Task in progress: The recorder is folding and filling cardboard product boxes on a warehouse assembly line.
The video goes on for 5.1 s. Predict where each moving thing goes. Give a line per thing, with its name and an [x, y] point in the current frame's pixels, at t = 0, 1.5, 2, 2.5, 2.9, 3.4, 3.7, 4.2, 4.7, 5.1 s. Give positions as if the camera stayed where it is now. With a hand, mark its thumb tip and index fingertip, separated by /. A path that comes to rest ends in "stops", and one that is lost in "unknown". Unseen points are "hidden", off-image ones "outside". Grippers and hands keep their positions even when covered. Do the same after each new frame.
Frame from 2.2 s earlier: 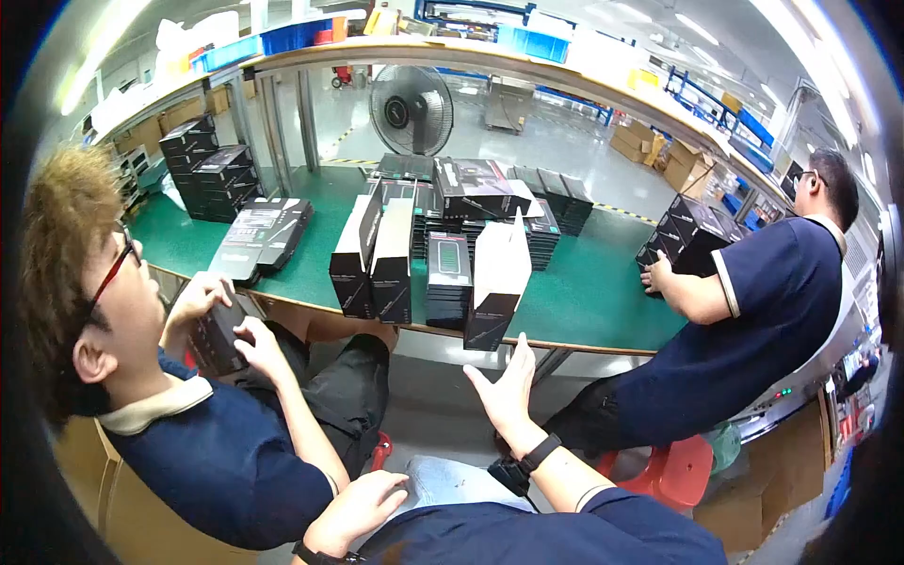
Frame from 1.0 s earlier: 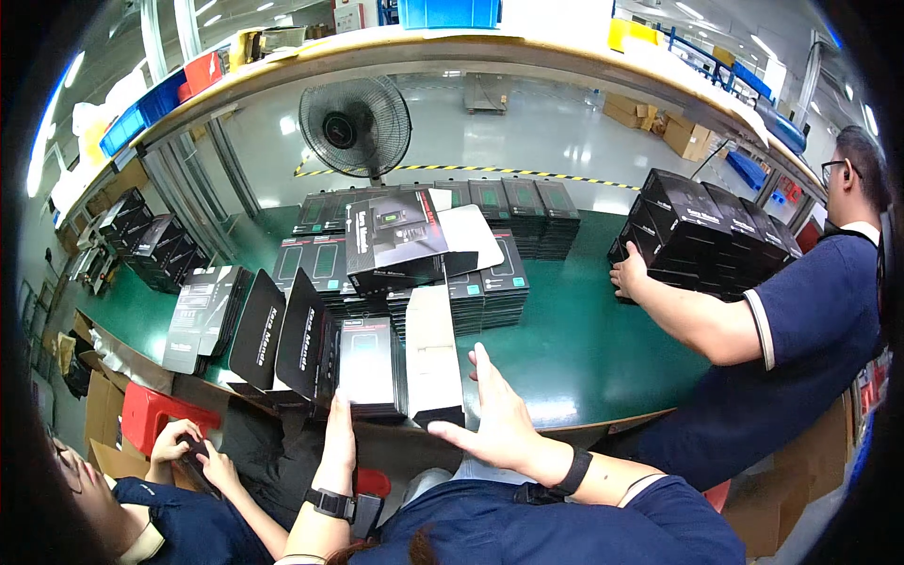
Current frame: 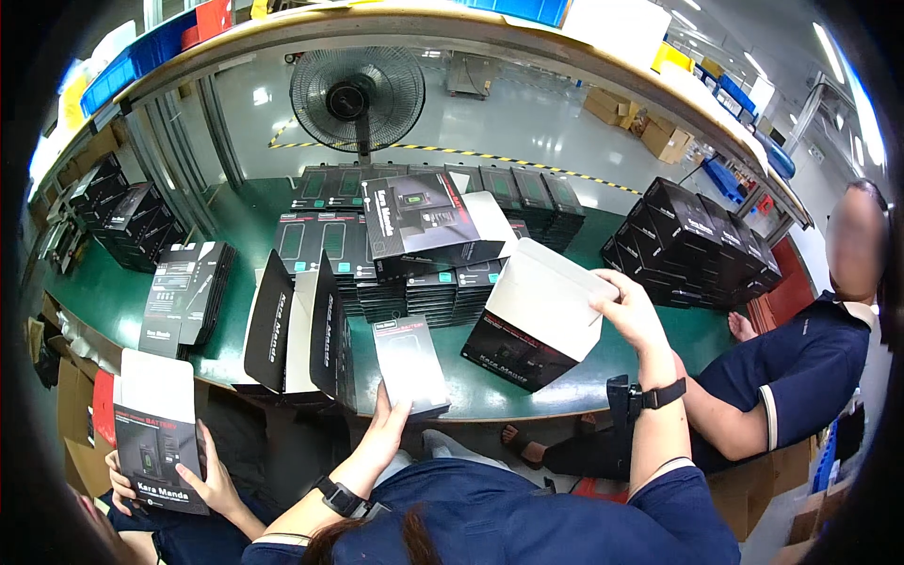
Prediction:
black cardboard box with white-lined lid: [534, 322] [737, 305] stops
black cardboard box with white-lined lid: [266, 332] [266, 332] [266, 332] [283, 344] [305, 344] stops
black cardboard box with white-lined lid: [318, 336] [318, 336] [318, 336] [318, 336] [336, 284] [347, 287] stops
bunch of slim black product packs: [410, 362] [439, 362] [446, 358] [436, 365] [436, 365] [445, 365] [498, 358] [524, 356] [537, 351] [552, 357]
bunch of slim black product packs: [418, 403] [441, 402] [444, 402] [493, 360] stops
left hand: [405, 401]/[388, 378] [428, 374]/[416, 363] [311, 423]/[315, 424] [270, 375]/[292, 367] [322, 396]/[321, 381] [418, 382]/[424, 379] [471, 377]/[470, 365] [510, 376]/[499, 359] [527, 381]/[501, 348] [515, 391]/[514, 352]
right hand: [594, 306]/[591, 277] [446, 374]/[442, 368] [466, 356]/[482, 342] [340, 364]/[363, 311] [364, 284]/[370, 242] [455, 368]/[447, 369] [503, 362]/[490, 358] [525, 358]/[513, 359] [551, 350]/[537, 345] [589, 347]/[557, 345]

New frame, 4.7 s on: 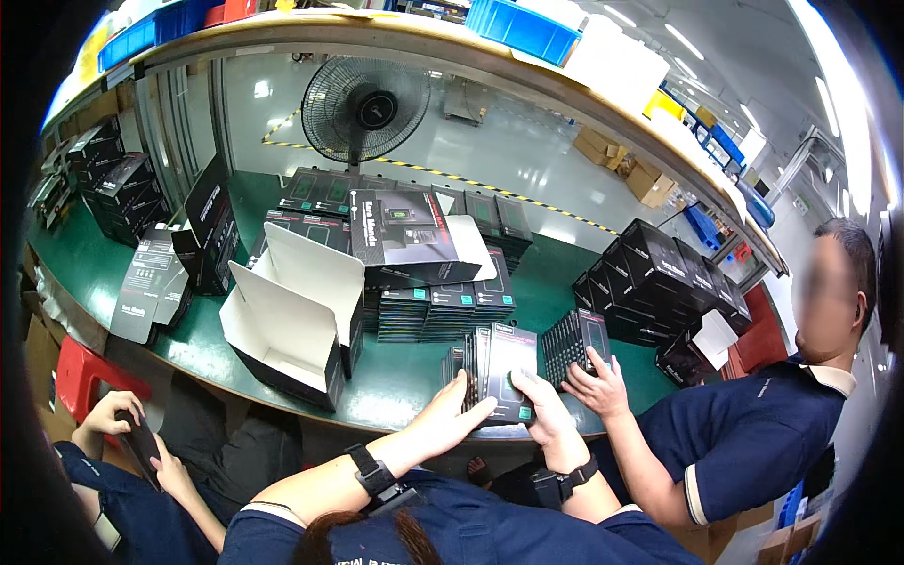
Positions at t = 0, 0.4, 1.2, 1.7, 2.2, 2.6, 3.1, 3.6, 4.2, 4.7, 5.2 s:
black cardboard box with white-lined lid: [282, 342] [282, 342] [282, 342] [282, 342] [282, 342] [290, 352] [315, 390] [415, 380] [429, 347] [417, 351] [445, 368]
bunch of slim black product packs: [503, 373] [517, 378] [417, 415] [406, 400] [387, 405] [385, 405] [461, 383] [534, 350] [576, 378] [544, 384] [500, 383]
left hand: [490, 402]/[467, 368] [479, 409]/[480, 371] [398, 436]/[389, 381] [400, 429]/[392, 378] [335, 429]/[323, 406] [235, 340]/[236, 334] [251, 414]/[244, 379] [352, 389]/[357, 377] [405, 408]/[370, 346] [398, 418]/[380, 367] [418, 423]/[401, 361]
right hand: [516, 374]/[503, 368] [554, 374]/[522, 369] [457, 450]/[445, 351] [439, 420]/[433, 372] [427, 415]/[419, 376] [398, 412]/[384, 380] [451, 406]/[446, 362] [518, 381]/[546, 341] [509, 422]/[542, 351] [488, 416]/[509, 346] [506, 423]/[521, 352]

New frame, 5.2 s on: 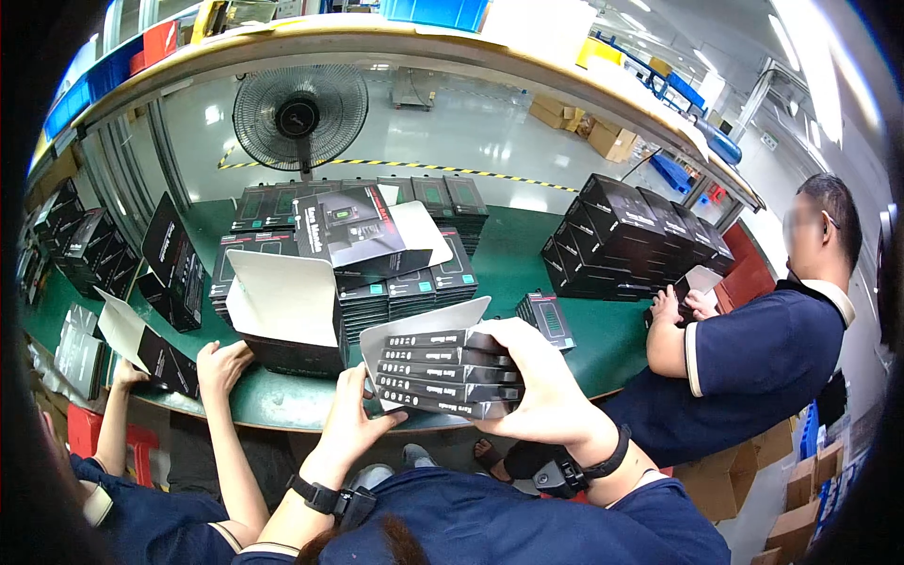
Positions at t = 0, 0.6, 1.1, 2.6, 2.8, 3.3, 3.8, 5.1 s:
black cardboard box with white-lined lid: [417, 360] [431, 374] [438, 368] [420, 359] [422, 358] [406, 353] [411, 349] [401, 351]
bunch of slim black product packs: [445, 373] [445, 384] [406, 379] [398, 379] [403, 377] [385, 374] [395, 368] [388, 376]
left hand: [401, 420]/[372, 360] [402, 425]/[386, 360] [401, 423]/[386, 358] [397, 392]/[361, 360] [387, 391]/[350, 345] [383, 385]/[345, 344] [386, 384]/[344, 339] [375, 380]/[336, 346]
right hand: [475, 409]/[476, 334] [470, 403]/[447, 354] [417, 411]/[407, 354] [400, 401]/[404, 348] [404, 395]/[409, 346] [407, 395]/[409, 386] [415, 388]/[429, 379] [381, 355]/[396, 359]

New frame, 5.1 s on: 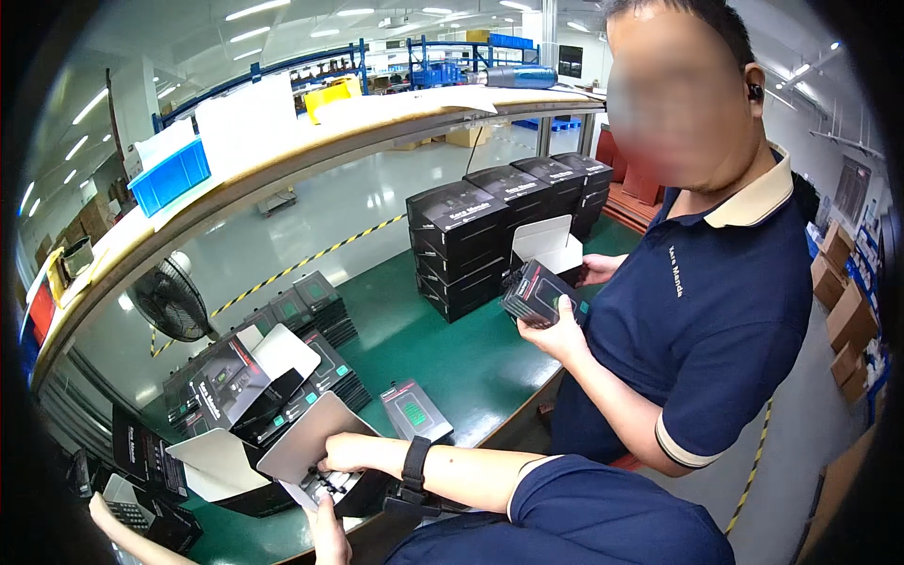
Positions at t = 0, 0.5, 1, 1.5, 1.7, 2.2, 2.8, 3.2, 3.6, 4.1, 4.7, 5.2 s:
black cardboard box with white-lined lid: [325, 459] [327, 458] [365, 442] [341, 460] [345, 465] [363, 440] [361, 440] [361, 442] [361, 439] [365, 439] [332, 464] [328, 466]
bunch of slim black product packs: [415, 414] [415, 414] [415, 414] [429, 412] [417, 414] [475, 412] [471, 399] [453, 385] [454, 368] [466, 374] [409, 387] [406, 380]
left hand: [322, 490]/[285, 477] [326, 492]/[312, 481] [352, 479]/[327, 477] [328, 491]/[320, 478] [337, 500]/[324, 489] [346, 477]/[323, 475] [344, 470]/[326, 469] [343, 475]/[324, 472] [344, 476]/[325, 472] [348, 475]/[329, 471] [321, 443]/[302, 425] [316, 491]/[312, 481]
right hand: [316, 469]/[334, 463] [343, 485]/[359, 471] [364, 472]/[353, 446] [417, 410]/[440, 395] [400, 422]/[414, 413] [408, 401]/[412, 406] [407, 395]/[408, 399] [424, 398]/[430, 362] [450, 397]/[449, 349] [442, 391]/[446, 347] [415, 408]/[431, 373] [411, 407]/[425, 356]

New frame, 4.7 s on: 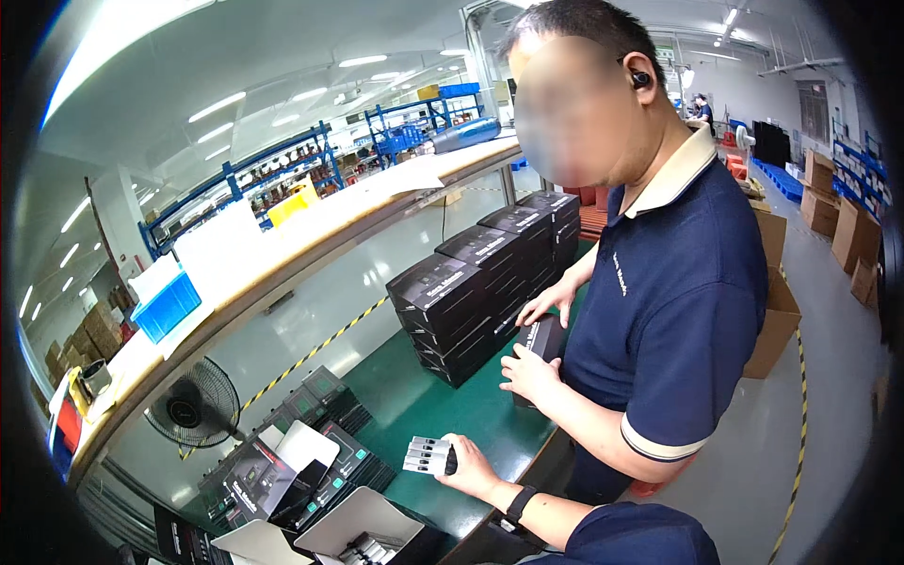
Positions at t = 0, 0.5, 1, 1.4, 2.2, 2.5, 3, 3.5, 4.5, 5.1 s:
black cardboard box with white-lined lid: [367, 537] [358, 541] [379, 522] [376, 524] [372, 534] [359, 542] [326, 550] [327, 538] [323, 546] [302, 556]
bunch of slim black product packs: [429, 456] [424, 450] [453, 418] [467, 425] [439, 430] [419, 469] [387, 495] [382, 499] [391, 508] [365, 542]
left hand: [352, 520]/[333, 507] [357, 562]/[353, 555] [382, 540]/[366, 538] [381, 544]/[365, 543] [370, 558]/[349, 554] [383, 553]/[340, 548] outside outside/[391, 543] outside/[407, 560] outside
right hand: [438, 475]/[445, 440] [433, 474]/[435, 426] [460, 446]/[453, 408] [476, 444]/[462, 406] [440, 455]/[431, 413] [425, 521]/[386, 437] [397, 531]/[362, 475] [388, 525]/[376, 474] [402, 530]/[381, 477] [385, 557]/[316, 516]

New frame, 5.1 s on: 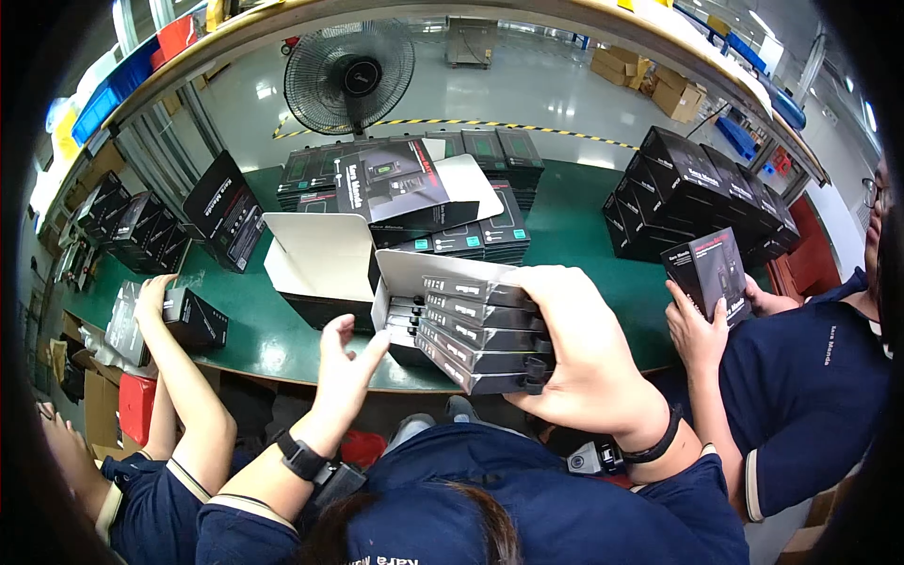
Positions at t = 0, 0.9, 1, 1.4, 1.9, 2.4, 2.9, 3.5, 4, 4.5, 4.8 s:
black cardboard box with white-lined lid: [417, 308] [421, 313] [436, 314] [456, 310] [472, 310] [476, 313] [476, 307] [472, 321] stops
bunch of slim black product packs: [483, 333] [455, 316] [465, 316] [469, 312] [499, 292] [485, 320] [489, 313] [616, 320] [584, 423] [543, 431] [520, 432]
left hand: [384, 340]/[350, 317] [414, 338]/[410, 333] [423, 338]/[416, 329] [447, 337]/[427, 313] [458, 343]/[425, 312] [458, 347]/[420, 311] [455, 340]/[426, 312] [593, 412]/[528, 259] [575, 443]/[543, 393] [544, 408]/[525, 362] [502, 422]/[490, 404]
right hand: [514, 374]/[509, 275] [497, 320]/[455, 282] [503, 315]/[462, 282] [509, 306]/[470, 282] [528, 315]/[497, 253] [523, 319]/[476, 281] [520, 335]/[490, 274] [657, 364]/[664, 274] [617, 432]/[602, 418] [523, 204]/[510, 199] [490, 191]/[499, 194]

